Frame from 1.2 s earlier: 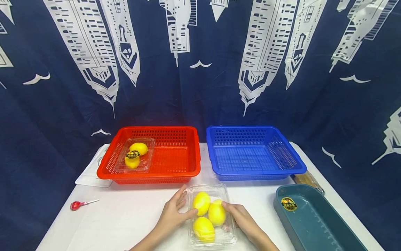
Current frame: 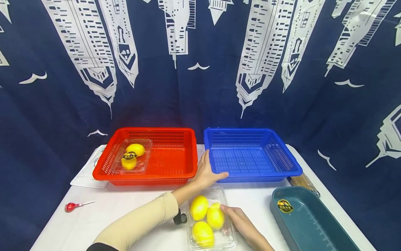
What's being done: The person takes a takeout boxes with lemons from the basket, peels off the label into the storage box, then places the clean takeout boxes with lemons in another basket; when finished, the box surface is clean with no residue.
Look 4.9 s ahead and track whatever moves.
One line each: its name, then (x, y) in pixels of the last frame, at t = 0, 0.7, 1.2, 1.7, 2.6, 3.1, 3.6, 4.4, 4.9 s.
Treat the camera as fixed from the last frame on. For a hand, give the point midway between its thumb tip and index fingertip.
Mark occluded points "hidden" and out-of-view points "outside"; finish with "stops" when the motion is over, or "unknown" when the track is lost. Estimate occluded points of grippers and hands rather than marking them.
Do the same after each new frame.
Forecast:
clear plastic box with three lemons: (210, 218) (210, 218) (210, 218) (210, 219) (212, 222) (223, 225) (237, 220) (253, 182) (256, 165)
right hand: (223, 208) (224, 208) (223, 208) (224, 208) (224, 215) (238, 215) (252, 212) (268, 173) (271, 151)

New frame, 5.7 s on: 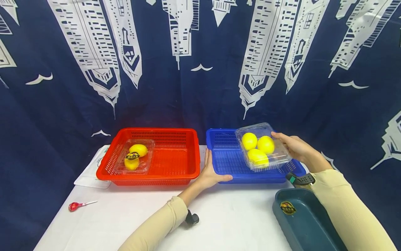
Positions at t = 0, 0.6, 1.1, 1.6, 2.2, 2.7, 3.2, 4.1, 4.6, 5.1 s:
clear plastic box with three lemons: (263, 146) (265, 147) (264, 154) (266, 157) stops
right hand: (278, 136) (279, 142) (277, 150) (282, 154) (280, 157) (281, 156) (282, 153) (278, 149) (258, 150) (236, 153)

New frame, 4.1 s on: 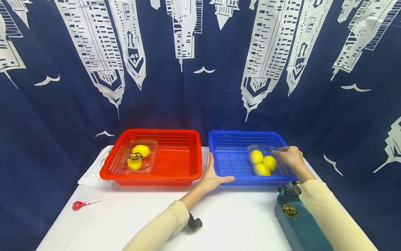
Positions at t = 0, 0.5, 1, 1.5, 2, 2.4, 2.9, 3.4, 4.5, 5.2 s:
left hand: (225, 163) (224, 168) (219, 163) (187, 158) (142, 158) (115, 157) (118, 161) stops
right hand: (280, 152) (260, 152) (238, 155) (218, 161) (211, 165) (207, 167) (207, 168) (207, 167) (186, 157) (172, 150)

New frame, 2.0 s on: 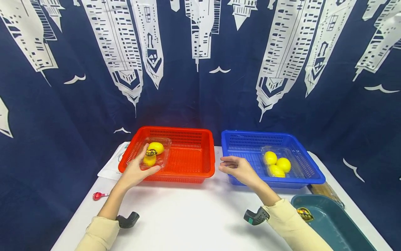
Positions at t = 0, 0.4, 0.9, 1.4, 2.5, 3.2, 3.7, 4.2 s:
left hand: (158, 155) (132, 153) (134, 157) stops
right hand: (224, 164) (220, 166) (220, 167) (220, 166) (200, 155) (186, 148) (182, 145) (175, 151)

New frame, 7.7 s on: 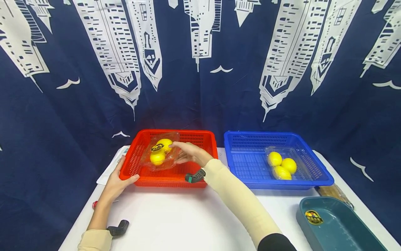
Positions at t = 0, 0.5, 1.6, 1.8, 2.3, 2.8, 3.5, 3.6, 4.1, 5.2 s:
labeled clear plastic box with two lemons: (161, 151) (167, 151) (186, 153) (190, 156) (204, 164) (215, 183) (228, 217) (228, 222) (230, 228) (229, 227)
right hand: (175, 146) (182, 146) (204, 155) (210, 158) (226, 169) (236, 189) (250, 219) (250, 224) (250, 233) (252, 233)

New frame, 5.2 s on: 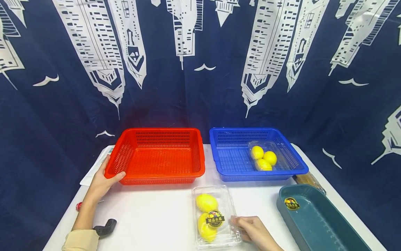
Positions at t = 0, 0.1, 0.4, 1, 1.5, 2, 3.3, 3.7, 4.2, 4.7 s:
left hand: (120, 162) (120, 163) (120, 162) (119, 164) (145, 165) (185, 186) (201, 201) stops
right hand: (237, 222) (237, 221) (238, 222) (238, 221) (238, 221) (238, 220) (237, 219) (238, 218) (233, 205) (221, 210)

